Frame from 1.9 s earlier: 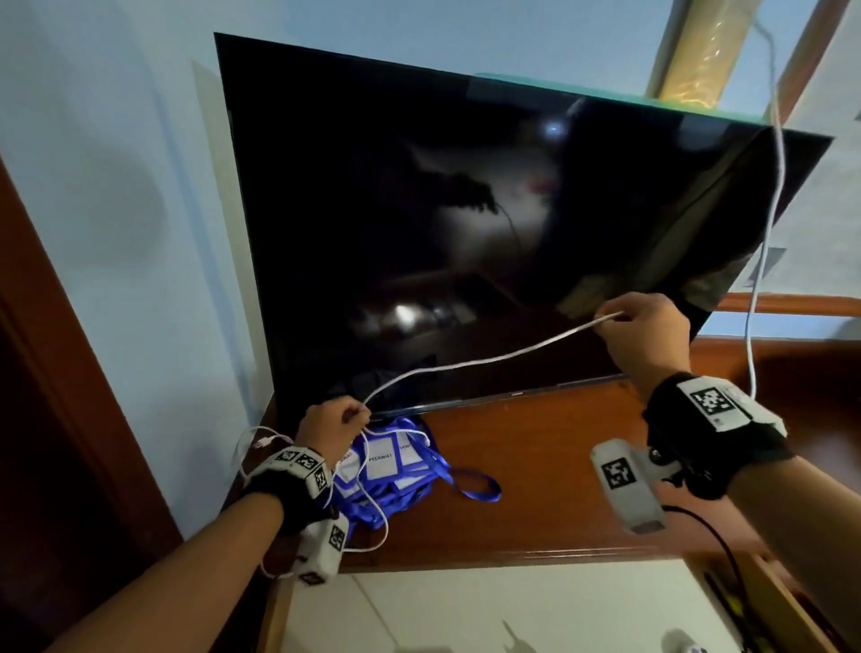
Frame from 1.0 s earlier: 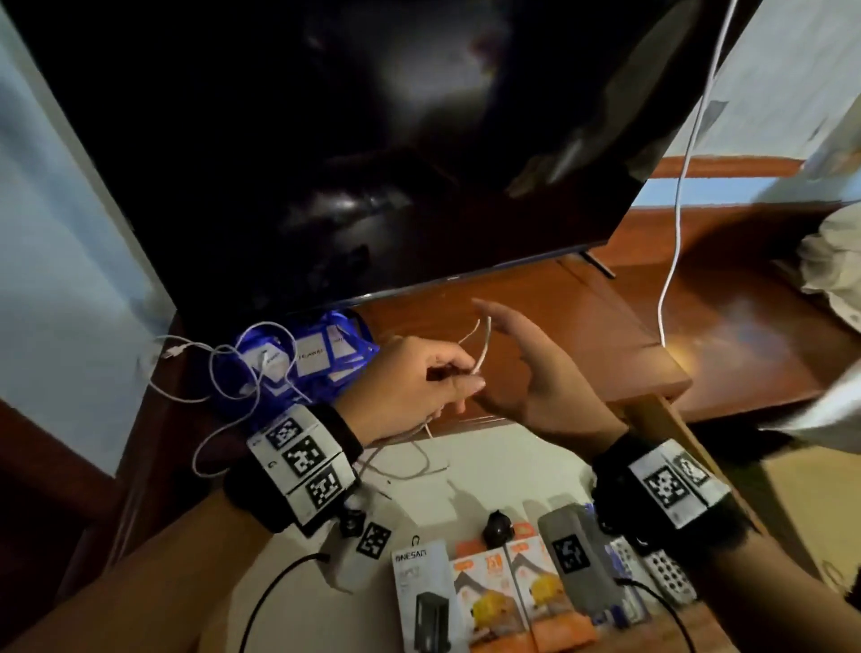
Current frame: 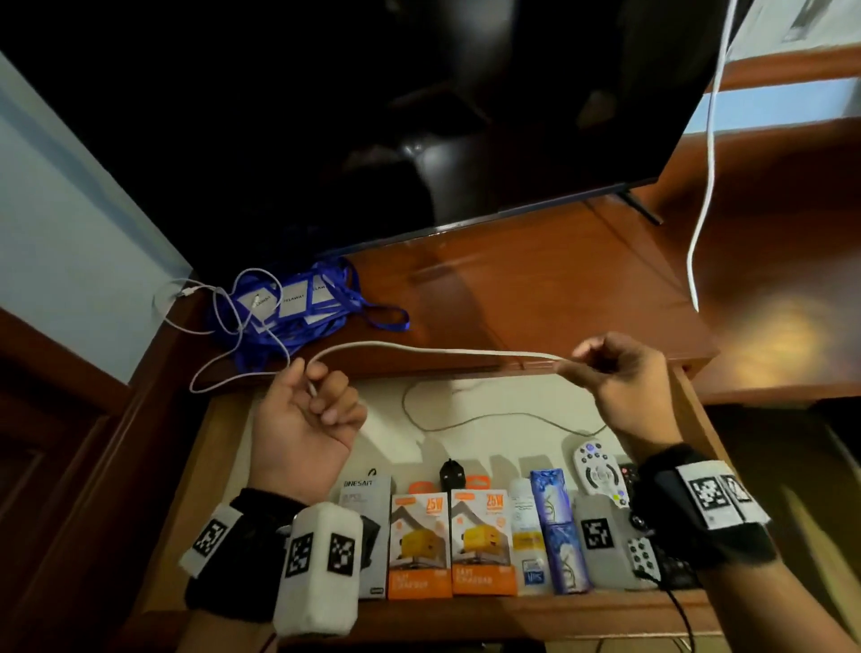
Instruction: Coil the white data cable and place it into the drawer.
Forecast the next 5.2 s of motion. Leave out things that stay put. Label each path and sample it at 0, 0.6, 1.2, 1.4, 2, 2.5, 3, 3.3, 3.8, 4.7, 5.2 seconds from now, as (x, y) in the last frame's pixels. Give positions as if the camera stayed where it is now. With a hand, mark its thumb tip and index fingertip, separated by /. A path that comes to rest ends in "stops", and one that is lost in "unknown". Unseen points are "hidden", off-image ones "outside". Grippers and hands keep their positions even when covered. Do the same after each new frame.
white data cable: (451, 351) (344, 449) (289, 398) (262, 386) (256, 362) (228, 400) (261, 415) (237, 393) (119, 383) (221, 398) (261, 412)
left hand: (305, 359)/(315, 376) (324, 389)/(347, 413) (264, 395)/(270, 427) (217, 387)/(209, 420) (193, 360)/(161, 400) (192, 320)/(238, 347) (251, 367)/(262, 403) (185, 376)/(174, 414) (33, 368)/(48, 385) (217, 378)/(248, 389) (230, 369)/(238, 406)
right hand: (554, 365)/(574, 366) (399, 404)/(398, 424) (307, 343)/(330, 360) (324, 376)/(356, 386) (368, 363)/(394, 370) (265, 398)/(276, 408) (251, 390)/(282, 376) (305, 396)/(320, 397) (205, 411)/(219, 423) (214, 397)/(226, 401) (279, 403)/(288, 417)

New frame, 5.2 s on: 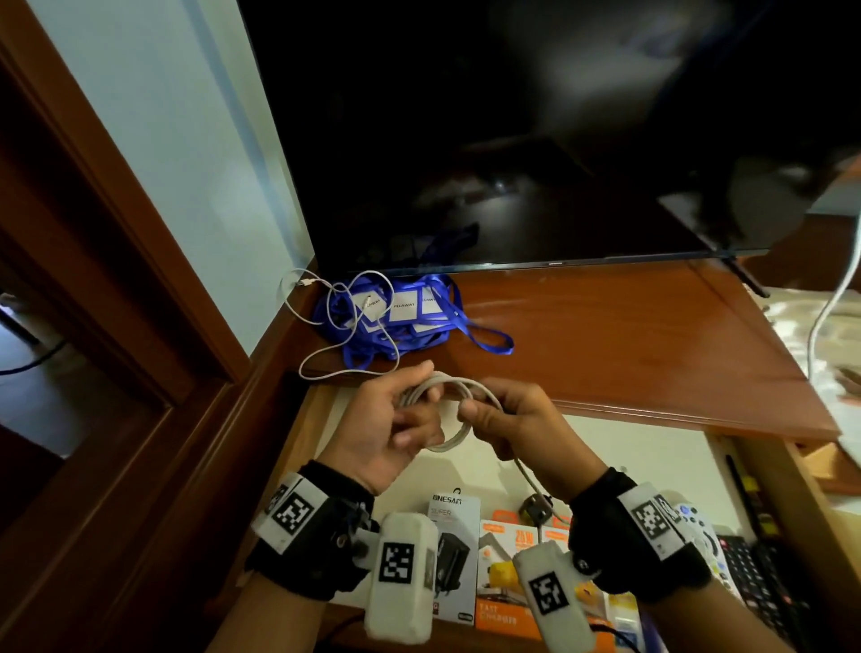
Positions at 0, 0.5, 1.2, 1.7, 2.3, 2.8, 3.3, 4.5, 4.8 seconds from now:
white data cable: (447, 407) (479, 405) (439, 369) (482, 425) (493, 423) (480, 449) (488, 432) (495, 419) (492, 408)
left hand: (429, 360)/(434, 396) (446, 360)/(456, 401) (428, 346)/(454, 364) (488, 380)/(493, 425) (509, 409)/(510, 391) (481, 438)/(492, 424) (480, 421)/(497, 417) (490, 406)/(493, 399) (489, 397)/(489, 391)
right hand: (461, 401)/(461, 416) (492, 388)/(488, 401) (473, 441)/(477, 452) (482, 417)/(490, 393) (502, 407)/(518, 434) (511, 418)/(514, 423) (506, 409)/(497, 410) (509, 410)/(511, 426) (514, 421)/(521, 433)

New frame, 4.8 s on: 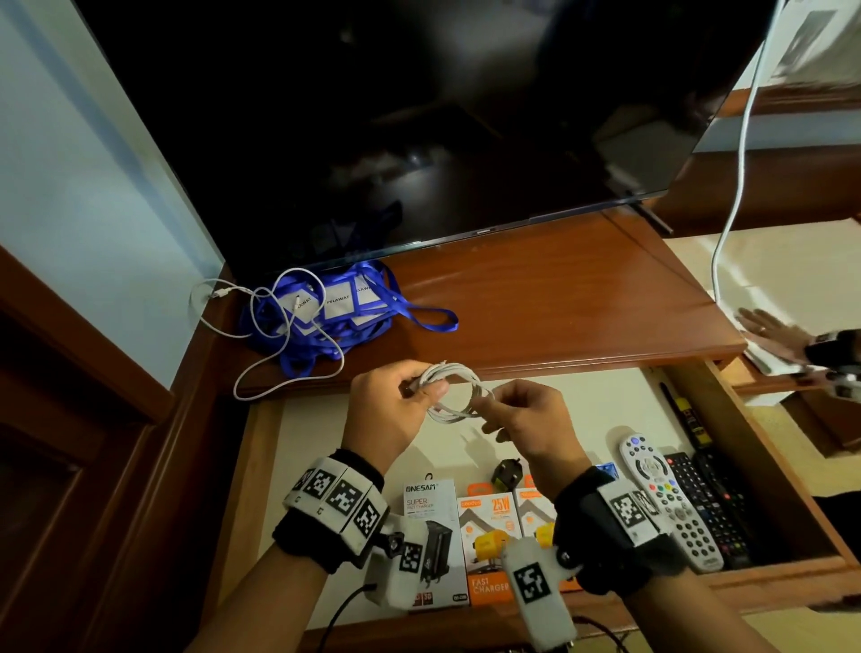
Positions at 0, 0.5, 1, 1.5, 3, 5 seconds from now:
white data cable: (451, 390) (438, 397) (449, 397) (452, 400) (397, 474) hidden
white data cable: (278, 323) (278, 323) (278, 323) (278, 323) (278, 323) (273, 283)
left hand: (445, 381)/(444, 374) (430, 390)/(431, 383) (439, 388)/(444, 393) (442, 393)/(450, 395) (393, 469)/(387, 486) (265, 560)/(268, 551)
right hand: (474, 399)/(483, 409) (484, 398)/(491, 417) (465, 393)/(467, 415) (465, 404)/(457, 423) (405, 463)/(411, 481) (367, 219)/(354, 228)

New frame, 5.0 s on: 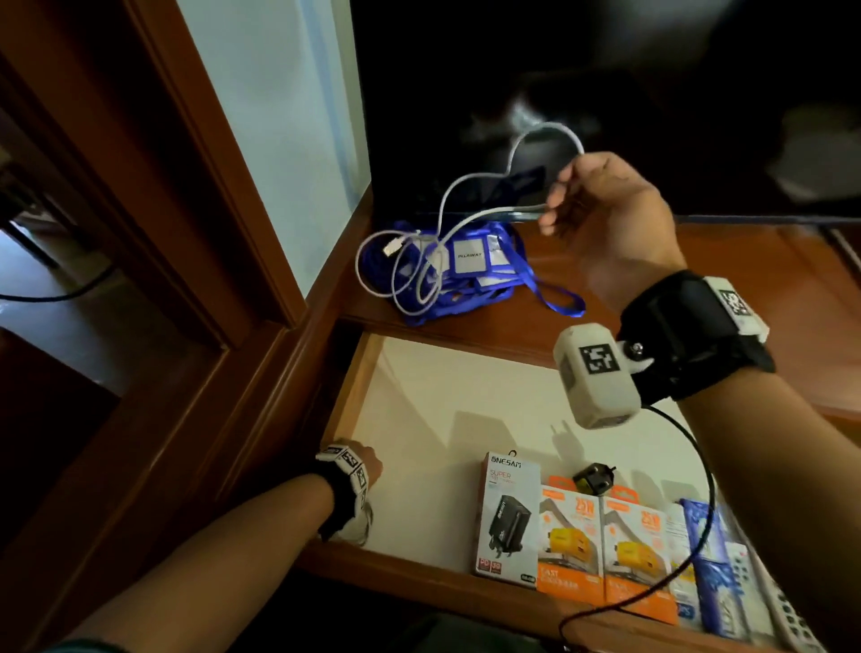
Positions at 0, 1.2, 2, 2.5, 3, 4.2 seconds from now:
white data cable: (451, 222) (817, 254) (830, 243) (803, 246) (756, 310) (667, 326)
left hand: (352, 479)/(353, 472) (563, 299)/(569, 260) (782, 216)/(789, 234) (604, 244)/(580, 280) (739, 236)/(724, 278) (624, 158)/(666, 158)
right hand: (576, 175)/(565, 181) outside (792, 227)/(805, 265) outside (717, 330)/(740, 280) (677, 349)/(712, 381)

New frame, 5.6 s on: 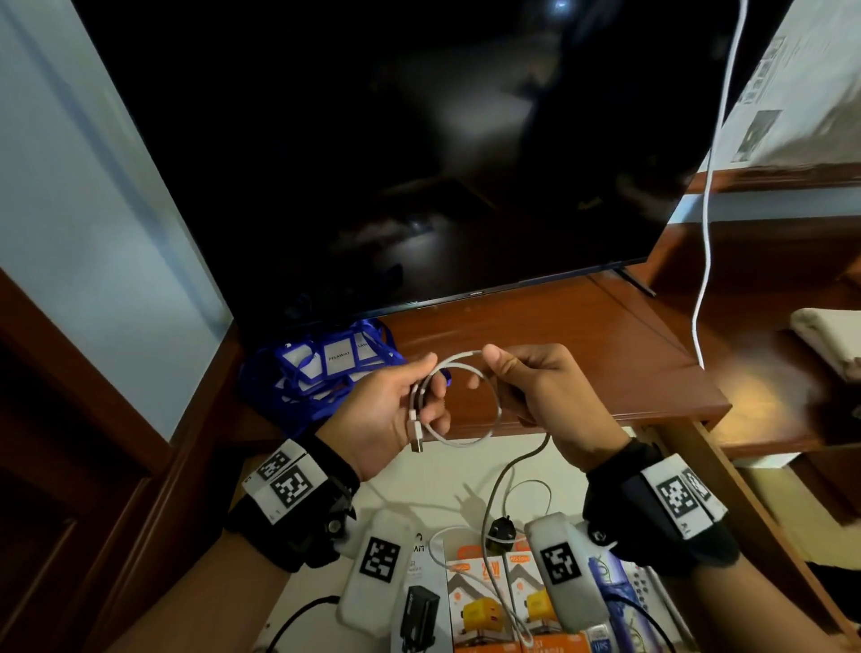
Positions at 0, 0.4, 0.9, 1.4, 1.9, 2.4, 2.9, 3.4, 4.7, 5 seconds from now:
white data cable: (460, 401) (447, 400) (447, 405) (416, 379) (377, 330) (378, 339) (402, 390) (368, 355) (358, 389) (381, 408)
left hand: (435, 351)/(443, 394) (423, 347)/(441, 378) (423, 355)/(440, 391) (376, 339)/(388, 365) (319, 307)/(348, 312) (378, 335)/(403, 344) (408, 363)/(410, 413) (334, 319)/(343, 349) (352, 358)/(368, 399) (371, 362)/(378, 401)
right hand: (489, 345)/(480, 389) (487, 369)/(460, 377) (487, 373)/(487, 389) (479, 398)/(492, 414) (435, 410)/(450, 418) (378, 420)/(386, 432) (419, 372)/(434, 382) (452, 400)/(468, 413) (371, 349)/(385, 384) (396, 370)/(385, 409)

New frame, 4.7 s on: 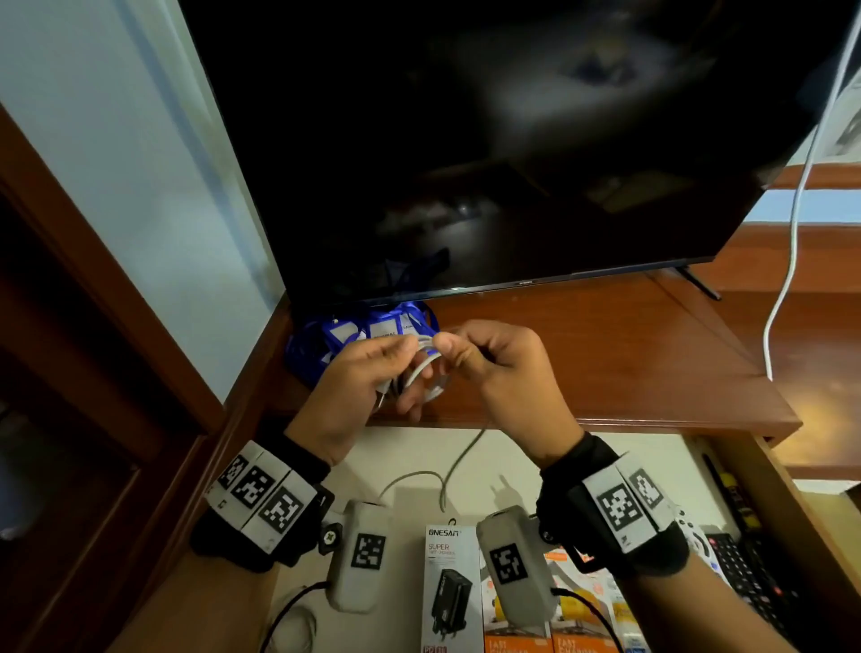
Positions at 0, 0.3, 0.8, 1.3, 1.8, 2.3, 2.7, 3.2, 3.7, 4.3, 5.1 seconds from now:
white data cable: (421, 370) (441, 391) (446, 402) (413, 383) (366, 339) (445, 395) (451, 385) (365, 321) (431, 373) (468, 429) (475, 434)
left hand: (417, 337)/(430, 380) (434, 344)/(440, 384) (433, 377)/(445, 407) (381, 346)/(389, 374) (336, 313)/(358, 325) (441, 370)/(462, 408) (427, 346)/(447, 375) (331, 297)/(356, 303) (425, 348)/(448, 382) (447, 377)/(462, 423) (450, 373)/(475, 424)
right hand: (438, 330)/(448, 367) (460, 354)/(444, 392) (467, 396)/(467, 417) (460, 406)/(458, 421) (439, 423)/(442, 435) (471, 383)/(464, 397) (489, 389)/(499, 401) (472, 410)/(479, 423) (460, 427)/(460, 442) (492, 389)/(482, 393) (483, 400)/(488, 434)

